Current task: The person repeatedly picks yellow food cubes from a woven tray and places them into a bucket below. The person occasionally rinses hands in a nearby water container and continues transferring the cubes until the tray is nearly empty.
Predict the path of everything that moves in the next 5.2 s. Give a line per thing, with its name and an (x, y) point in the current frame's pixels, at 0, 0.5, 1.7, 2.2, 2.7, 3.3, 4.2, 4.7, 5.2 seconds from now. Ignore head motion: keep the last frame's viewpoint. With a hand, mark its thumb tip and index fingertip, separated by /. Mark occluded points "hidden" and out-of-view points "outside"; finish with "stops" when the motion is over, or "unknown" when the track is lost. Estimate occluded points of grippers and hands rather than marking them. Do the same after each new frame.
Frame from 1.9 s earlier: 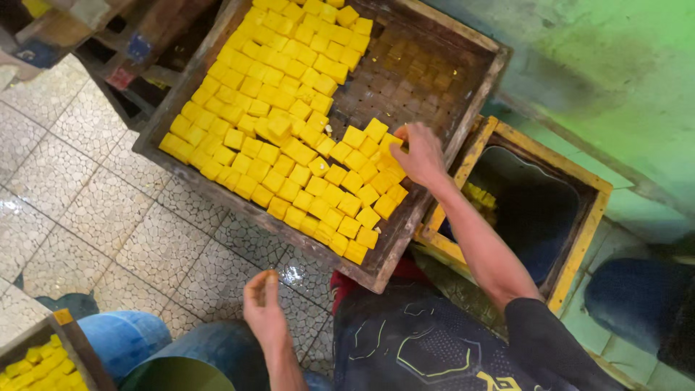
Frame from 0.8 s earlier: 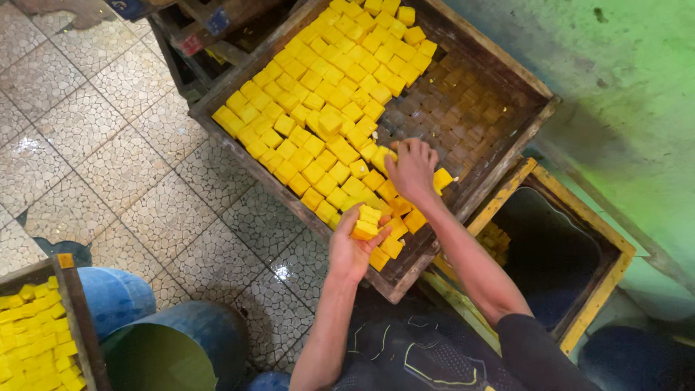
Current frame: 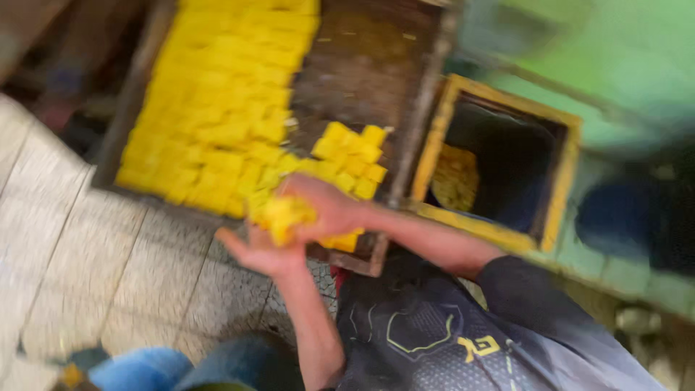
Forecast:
handful of yellow cubes: (286, 217) (399, 187) (472, 183) hidden hidden hidden hidden hidden hidden
handful of yellow cubes: hidden hidden hidden (383, 129) (364, 131) (331, 155) (318, 223) (309, 207) (398, 190)
left hand: (221, 236)/(249, 194) (387, 166)/(392, 145) (312, 211)/(301, 210) (322, 209)/(309, 200) (327, 202)/(312, 193) (317, 191)/(302, 178) (310, 224)/(307, 210) (302, 209)/(296, 196) (381, 169)/(379, 149)
right hand: (295, 234)/(282, 197) (397, 181)/(400, 153) (461, 177)/(474, 173) (455, 99)/(458, 100) (367, 134)/(372, 118) (338, 159)/(331, 140) (330, 144)/(334, 128) (358, 153)/(352, 133) (398, 210)/(389, 173)

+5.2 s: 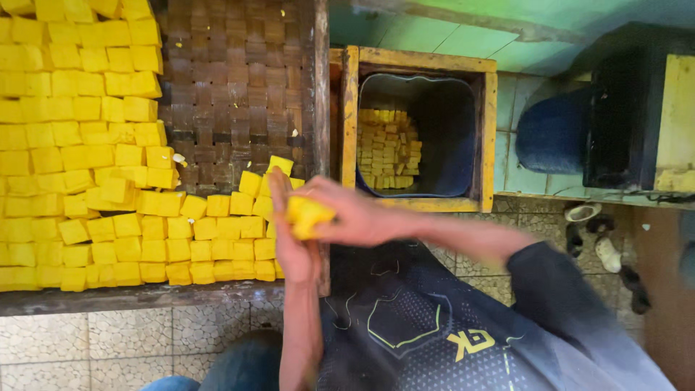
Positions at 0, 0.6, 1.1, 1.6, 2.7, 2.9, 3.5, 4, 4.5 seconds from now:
wooden tray with woven bottom: (152, 141) (152, 141) (152, 141) (152, 141) (152, 141) (152, 141) (152, 141) (170, 127) (174, 131)
handful of yellow cubes: (307, 215) (401, 132) hidden hidden hidden hidden hidden hidden hidden
small yellow food scrap: hidden hidden hidden hidden hidden hidden (372, 182) (351, 131) hidden
left hand: (276, 207)/(274, 175) (235, 251)/(221, 246) (224, 279)/(184, 302) (262, 276)/(264, 275) (314, 168)/(304, 162) (292, 214)/(285, 212) (357, 228)/(293, 210) (284, 278)/(269, 260) (285, 280)/(277, 263)
right hand: (312, 237)/(295, 196) (391, 128)/(395, 125) (385, 120)/(386, 118) (361, 118)/(361, 110) (371, 156)/(370, 118) (363, 164)/(371, 123) (370, 164)/(353, 171) (357, 139)/(350, 125) (315, 136)/(302, 132)

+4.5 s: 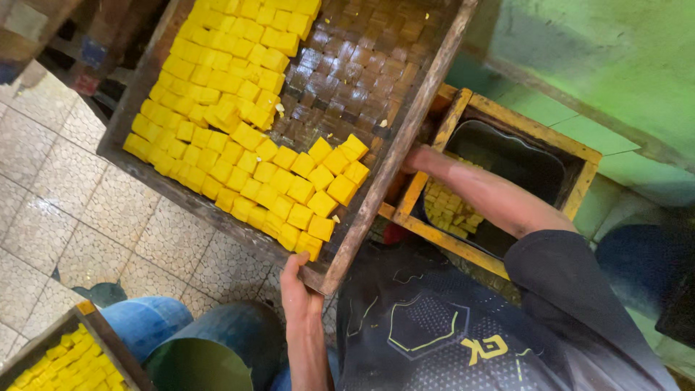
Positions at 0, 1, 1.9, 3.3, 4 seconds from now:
wooden tray with woven bottom: (288, 109) (290, 91) stops
handful of yellow cubes: (353, 149) (376, 140) (353, 144) (273, 206) (294, 180)
left hand: (304, 253)/(305, 239) (278, 246)/(270, 240) (289, 213)/(288, 207) (251, 204)/(264, 187) (250, 177)/(285, 148)
right hand: (385, 160)/(377, 153) (375, 145)/(381, 131) (354, 155)/(358, 135) (290, 143)/(300, 125) (290, 214)/(289, 143)

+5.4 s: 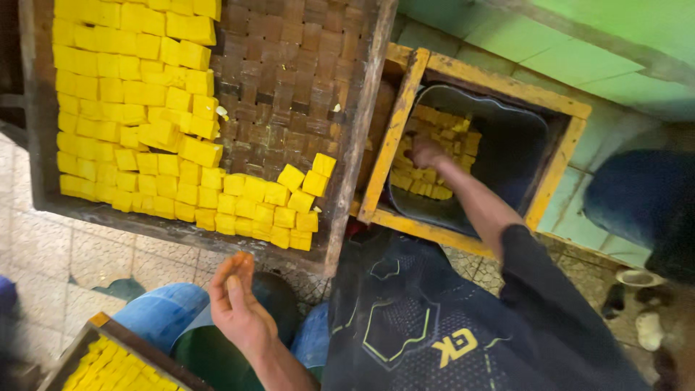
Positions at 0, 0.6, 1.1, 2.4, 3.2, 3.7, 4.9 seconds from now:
handful of yellow cubes: (319, 174) (324, 165) (329, 199) (403, 163) hidden hidden hidden
handful of yellow cubes: (291, 177) (291, 177) (291, 177) (291, 177) (291, 177) (273, 162) (203, 238)
left hand: (232, 277)/(228, 263) (280, 214)/(264, 203) (279, 216)/(268, 207) (266, 221)/(260, 214) (274, 210)/(253, 198) (284, 161)/(268, 141) (197, 239)/(191, 223)
right hand: (404, 143)/(405, 139) (334, 157)/(332, 143) (324, 211)/(329, 185) (380, 161)/(405, 153) (439, 111)/(440, 104) (310, 198)/(309, 184) (261, 167)/(258, 158)

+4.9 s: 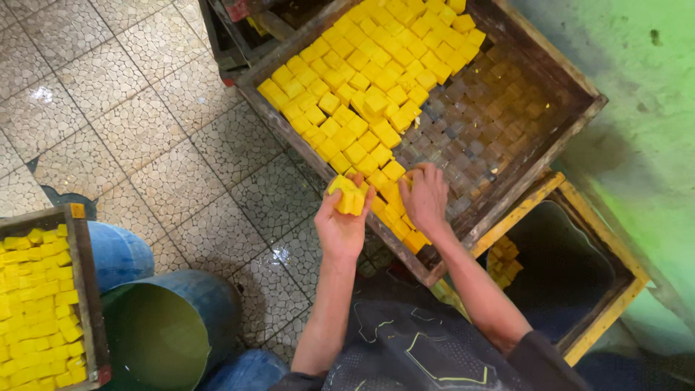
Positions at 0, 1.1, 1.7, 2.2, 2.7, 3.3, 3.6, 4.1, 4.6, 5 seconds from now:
handful of yellow cubes: (347, 195) (372, 201) (332, 204) (333, 207) (335, 201) (409, 211) (503, 248) (484, 257) hidden hidden
left hand: (337, 194)/(338, 180) (355, 178)/(374, 175) (313, 194)/(329, 187) (320, 197)/(329, 187) (300, 187)/(327, 181) (381, 183)/(403, 171) (430, 224)/(428, 201) (395, 218)/(388, 207) (384, 211)/(380, 195) (386, 207)/(398, 184)
right hand: (402, 179)/(409, 172) (403, 177)/(409, 164) (399, 187)/(411, 180) (383, 176)/(395, 164) (369, 194)/(380, 167) (399, 210)/(423, 163) (506, 253)/(514, 232) (465, 255)/(487, 237) (478, 259)/(482, 247) (428, 241)/(436, 227)

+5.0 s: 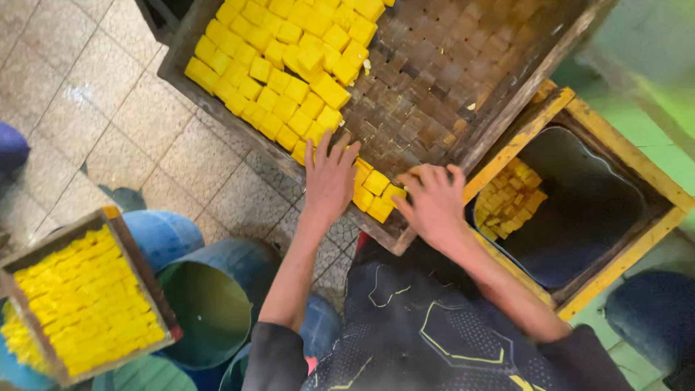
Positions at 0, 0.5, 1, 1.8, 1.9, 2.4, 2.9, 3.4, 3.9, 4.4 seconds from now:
handful of yellow cubes: (394, 195) (372, 191) (347, 184) (516, 180) (517, 175) (505, 174) hidden hidden hidden hidden
left hand: (350, 169)/(357, 142) (319, 187)/(313, 167) (296, 183)/(299, 162) (359, 187)/(348, 171) (359, 186)/(350, 173) (361, 185)/(357, 175) (368, 184)/(363, 174) (374, 174)/(365, 162) (375, 173)/(368, 162) (373, 168)/(367, 159)
right hand: (398, 200)/(404, 184) (370, 199)/(376, 178) (342, 203)/(350, 172) (503, 180)/(515, 171) (499, 178)/(510, 169) (494, 169)/(495, 167) (585, 138)/(566, 152) outside outside outside

